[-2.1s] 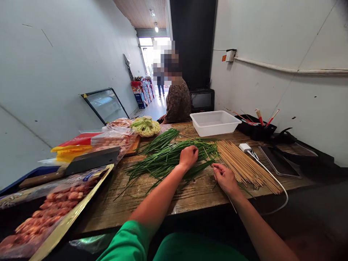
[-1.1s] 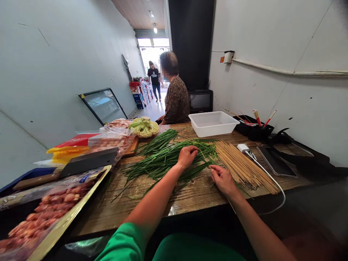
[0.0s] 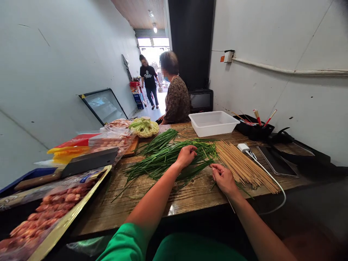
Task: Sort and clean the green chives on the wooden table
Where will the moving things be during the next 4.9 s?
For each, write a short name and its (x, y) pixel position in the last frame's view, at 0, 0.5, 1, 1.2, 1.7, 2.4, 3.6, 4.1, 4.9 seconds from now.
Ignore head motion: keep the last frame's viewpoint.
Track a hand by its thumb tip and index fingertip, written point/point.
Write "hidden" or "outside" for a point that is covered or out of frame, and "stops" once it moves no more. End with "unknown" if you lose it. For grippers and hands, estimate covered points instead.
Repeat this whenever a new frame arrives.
left hand: (193, 153)/(198, 149) (188, 147)/(192, 146) (206, 152)/(206, 152) (206, 151)/(207, 152) (202, 144)/(203, 143) (203, 146)/(204, 147) (202, 147)/(203, 147) (202, 147)/(204, 147) (208, 162)/(210, 161)

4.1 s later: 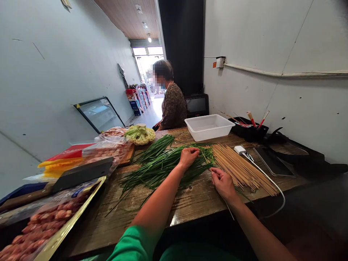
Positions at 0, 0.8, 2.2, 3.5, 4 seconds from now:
left hand: (198, 151)/(201, 151) (205, 167)/(207, 165) (178, 170)/(179, 164) (195, 151)/(198, 152) (198, 155)/(198, 153)

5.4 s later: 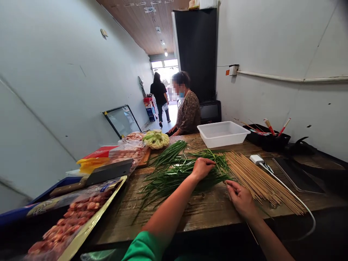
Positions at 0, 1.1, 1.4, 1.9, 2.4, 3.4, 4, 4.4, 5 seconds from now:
left hand: (214, 166)/(217, 164) (210, 174)/(209, 172) (207, 172)/(206, 171) (204, 166)/(203, 168) (208, 162)/(211, 161) (210, 162)/(212, 162) (212, 163)/(214, 164) (209, 163)/(211, 164) (209, 163)/(210, 165)

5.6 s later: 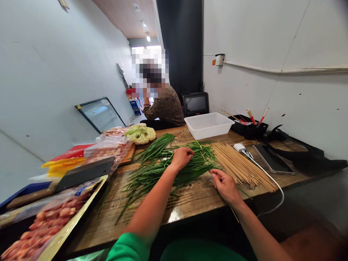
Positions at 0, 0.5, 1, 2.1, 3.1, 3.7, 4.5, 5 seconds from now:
left hand: (191, 155)/(194, 154) (195, 154)/(196, 154) (195, 154)/(196, 153) (189, 159)/(190, 161) (197, 153)/(198, 153) (204, 164)/(206, 164) (196, 155)/(196, 156) (194, 159)/(198, 156)

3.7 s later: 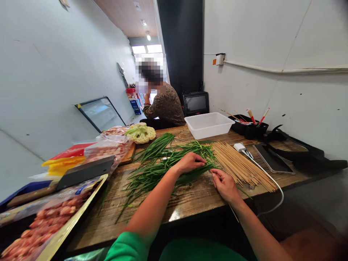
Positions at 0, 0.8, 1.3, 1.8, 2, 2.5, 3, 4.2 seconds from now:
left hand: (204, 164)/(206, 163) (196, 155)/(196, 155) (194, 158)/(198, 156) (197, 152)/(198, 153) (197, 152)/(198, 154) (197, 152)/(199, 153) (200, 154)/(201, 155) (196, 158)/(197, 159)

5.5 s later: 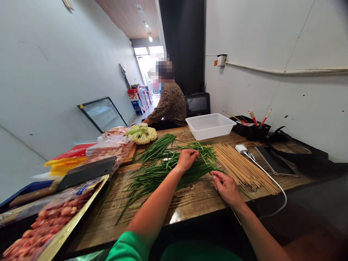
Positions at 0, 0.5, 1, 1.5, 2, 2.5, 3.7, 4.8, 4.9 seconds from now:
left hand: (198, 153)/(201, 156) (206, 166)/(208, 167) (196, 161)/(195, 161) (197, 163)/(196, 163) (197, 159)/(200, 158) (198, 154)/(200, 155) (200, 161)/(202, 161) (199, 151)/(200, 150) (200, 153)/(202, 151)

